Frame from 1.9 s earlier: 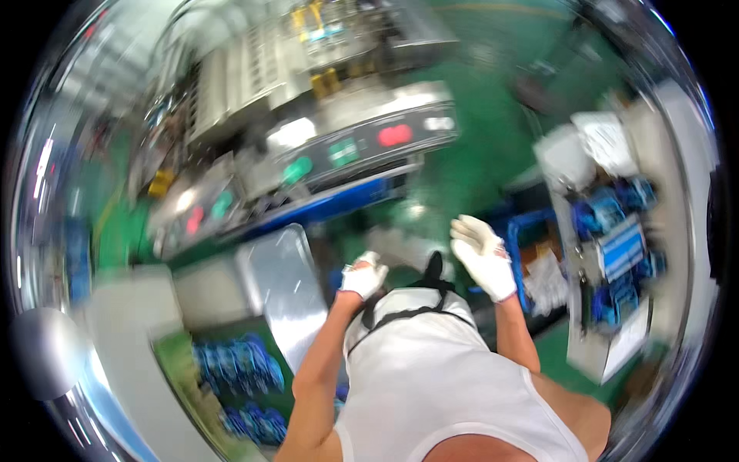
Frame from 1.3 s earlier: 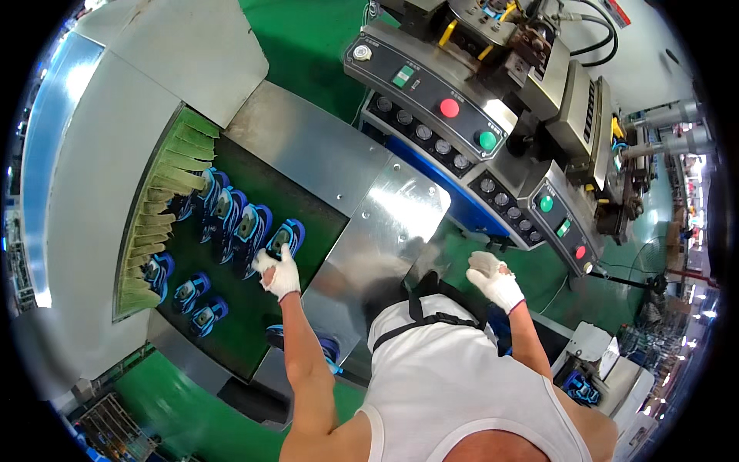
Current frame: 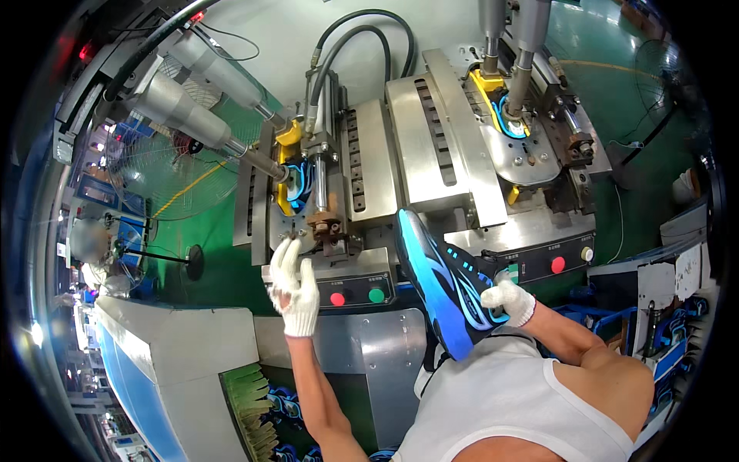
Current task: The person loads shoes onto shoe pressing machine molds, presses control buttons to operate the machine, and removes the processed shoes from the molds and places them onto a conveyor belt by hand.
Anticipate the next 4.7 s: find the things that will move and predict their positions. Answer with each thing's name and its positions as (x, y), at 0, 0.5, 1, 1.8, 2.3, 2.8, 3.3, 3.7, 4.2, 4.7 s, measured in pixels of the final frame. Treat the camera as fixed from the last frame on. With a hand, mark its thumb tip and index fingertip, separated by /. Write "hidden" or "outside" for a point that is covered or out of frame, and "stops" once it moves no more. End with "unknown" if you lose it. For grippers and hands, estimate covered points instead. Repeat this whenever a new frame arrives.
black and blue sneaker: (448, 283) (434, 260) (401, 248) (329, 187) (315, 184) (294, 179) stops
black and blue sneaker: (299, 185) (300, 175) (275, 205) (380, 399) (379, 388) (388, 390) stops
black and blue sneaker: outside outside outside outside outside outside outside (332, 406) (549, 307) (614, 271)
black and blue sneaker: (506, 113) (506, 113) (506, 113) (506, 113) (506, 113) (506, 113) (506, 113) (506, 113) (506, 113) (472, 133)
left hand: (306, 262)/(296, 243) (308, 186)/(291, 166) (276, 222)/(251, 204) (398, 405)/(380, 405) (403, 387)/(384, 388) outside outside (368, 403)/(357, 400) (469, 226)/(451, 195) (465, 132)/(444, 119)
right hand: (480, 303)/(455, 280) (470, 311)/(451, 281) (437, 280)/(430, 251) (322, 171)/(327, 165) (312, 198)/(308, 187) (427, 279)/(406, 247) (441, 362)/(432, 331) (380, 398)/(363, 379) (536, 323)/(529, 311) (581, 312)/(576, 294)

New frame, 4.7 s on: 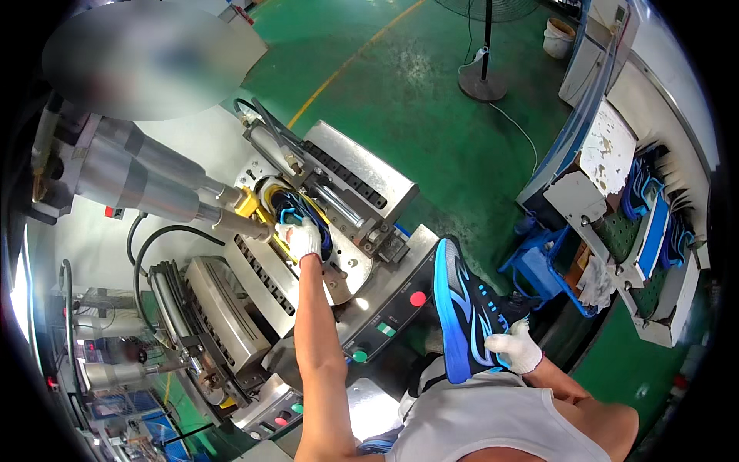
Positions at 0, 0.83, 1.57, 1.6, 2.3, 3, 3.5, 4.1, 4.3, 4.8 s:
black and blue sneaker: (404, 432) (404, 432) (404, 432) (404, 432) (392, 423) (509, 305) (613, 209) (643, 229) stops
black and blue sneaker: (473, 312) (318, 214) (303, 216) stops
black and blue sneaker: (303, 222) (378, 421) (392, 403) (397, 405) (388, 415) (571, 311) (644, 275) (662, 311) stops
left hand: (303, 217)/(282, 218) (378, 435)/(362, 432) (420, 401)/(410, 411) (421, 399)/(411, 409) (411, 421)/(402, 428) (500, 337)/(465, 316) (592, 234)/(593, 196) (418, 379)/(414, 377) outside (394, 455)/(394, 455)
right hand: (484, 335)/(479, 309) (314, 205)/(318, 196) (398, 319)/(369, 311) (401, 310)/(371, 308) (400, 417)/(402, 397) (565, 330)/(566, 308) (639, 273)/(657, 272) (530, 303)/(526, 282) (501, 310)/(497, 291) (422, 400)/(416, 384)

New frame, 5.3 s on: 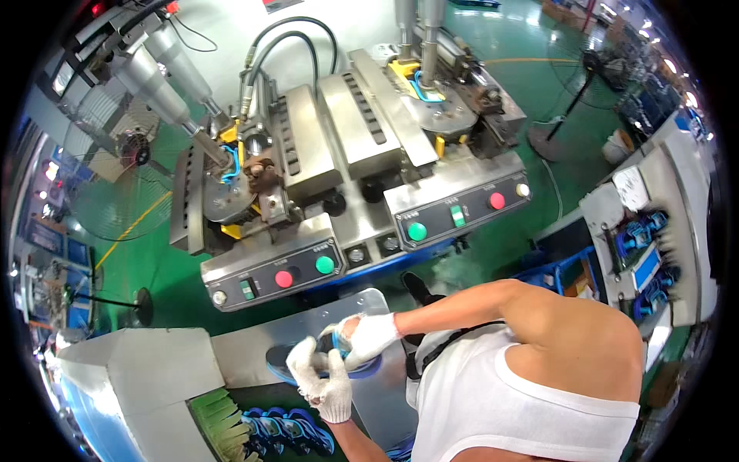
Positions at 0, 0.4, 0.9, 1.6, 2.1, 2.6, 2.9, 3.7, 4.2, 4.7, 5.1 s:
black and blue sneaker: (230, 163) (230, 163) (230, 163) (230, 163) (244, 181) (253, 306) (339, 391) (374, 399) stops
black and blue sneaker: (323, 358) (389, 264) (384, 236) (378, 232) (405, 223) (258, 193) (290, 170) (246, 177) stops
black and blue sneaker: outside outside outside outside outside outside outside outside outside outside (326, 362)
left hand: (327, 355)/(311, 343) (283, 311)/(263, 304) (293, 296)/(278, 286) (249, 208)/(244, 185) (249, 178)/(232, 167) (278, 333)/(246, 324) (361, 399)/(336, 404) (399, 386)/(381, 399) outside outside (349, 373)/(343, 372)
right hand: (346, 367)/(329, 343) (431, 262)/(401, 261) (428, 249)/(387, 245) (420, 251)/(387, 237) (435, 251)/(413, 227) (258, 190)/(257, 186) (275, 162)/(276, 160) (272, 228)/(260, 194) (394, 266)/(372, 244) (414, 347)/(404, 315) (360, 380)/(342, 364)

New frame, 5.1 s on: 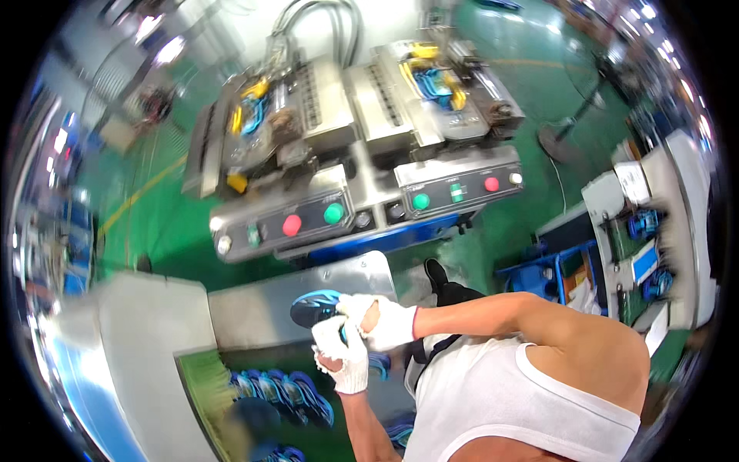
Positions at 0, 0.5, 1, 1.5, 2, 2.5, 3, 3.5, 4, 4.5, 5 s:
black and blue sneaker: (372, 365) (372, 365) (372, 365) (372, 365) (372, 365) (372, 365) (351, 358) (445, 236) (627, 209) (638, 215) (638, 215)
black and blue sneaker: (433, 85) (433, 85) (413, 87) (395, 225) (371, 353) (373, 331) (363, 330) (484, 239) (630, 279) (654, 267) (654, 267)
black and blue sneaker: (327, 312) (490, 190) (530, 176) (430, 91) (427, 93) (447, 70) stops
left hand: (350, 324)/(344, 323) (418, 103)/(404, 88) (408, 87)/(400, 90) (367, 268)/(352, 249) (378, 357)/(362, 380) (393, 365)/(371, 373) (371, 358)/(357, 373) (444, 265)/(404, 269) (594, 221)/(593, 193) (598, 228)/(597, 198) (301, 400)/(306, 407)
right hand: (359, 337)/(341, 318) (510, 208)/(497, 188) (540, 199)/(535, 185) (429, 86)/(431, 91) (418, 100)/(429, 98) (431, 231)/(411, 203) (378, 335)/(382, 311) (482, 257)/(488, 272) (617, 285)/(617, 302) (629, 262)/(647, 264) (503, 268)/(503, 248)

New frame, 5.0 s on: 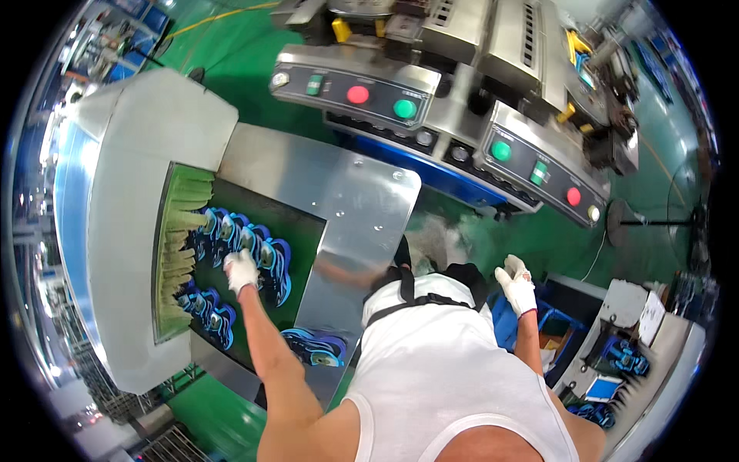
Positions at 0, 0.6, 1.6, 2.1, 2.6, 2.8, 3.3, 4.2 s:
black and blue sneaker: outside outside outside outside outside outside (368, 7) (303, 209)
black and blue sneaker: (275, 270) (281, 257) (430, 125) (480, 122) (486, 85) (497, 85) (505, 101) (397, 13)
left hand: (246, 248)/(246, 258) (281, 256)/(273, 268) (339, 93)/(317, 68) (380, 171)/(367, 153) (339, 81)/(332, 51) (356, 34)/(355, 11) (375, 14)/outside (303, 225)/(277, 215)
right hand: (498, 271)/(511, 255) (411, 247)/(416, 223) (435, 165)/(433, 173) (504, 158)/(487, 150) (491, 135)/(475, 115) (496, 143)/(485, 120) (504, 166)/(503, 136) (392, 10)/(395, 9)

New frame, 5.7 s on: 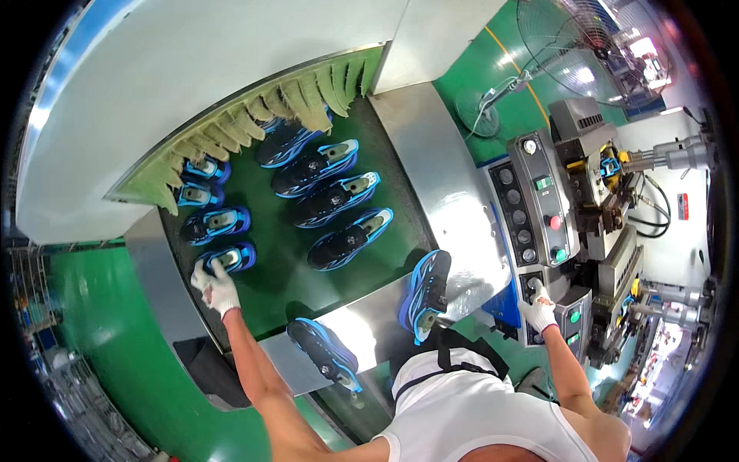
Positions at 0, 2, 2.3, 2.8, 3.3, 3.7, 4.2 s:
black and blue sneaker: (425, 295) hidden hidden hidden hidden (395, 233) (461, 232)
black and blue sneaker: hidden (607, 272) (565, 274) (443, 257) (442, 242) (435, 244) (500, 275)
black and blue sneaker: (226, 260) (593, 342) (617, 286) (595, 267) (608, 283) stops
left hand: (215, 261)/(199, 260) (609, 262)/(606, 255) (565, 267)/(561, 249) (442, 273)/(424, 248) (442, 273)/(422, 251) (415, 276)/(389, 258) (472, 266)/(459, 240)
right hand: (519, 305)/(539, 281) (571, 347)/(569, 346) (607, 281)/(602, 283) (591, 263)/(589, 268) (515, 272)/(526, 258) (421, 260)/(430, 241) (516, 299)/(508, 294)

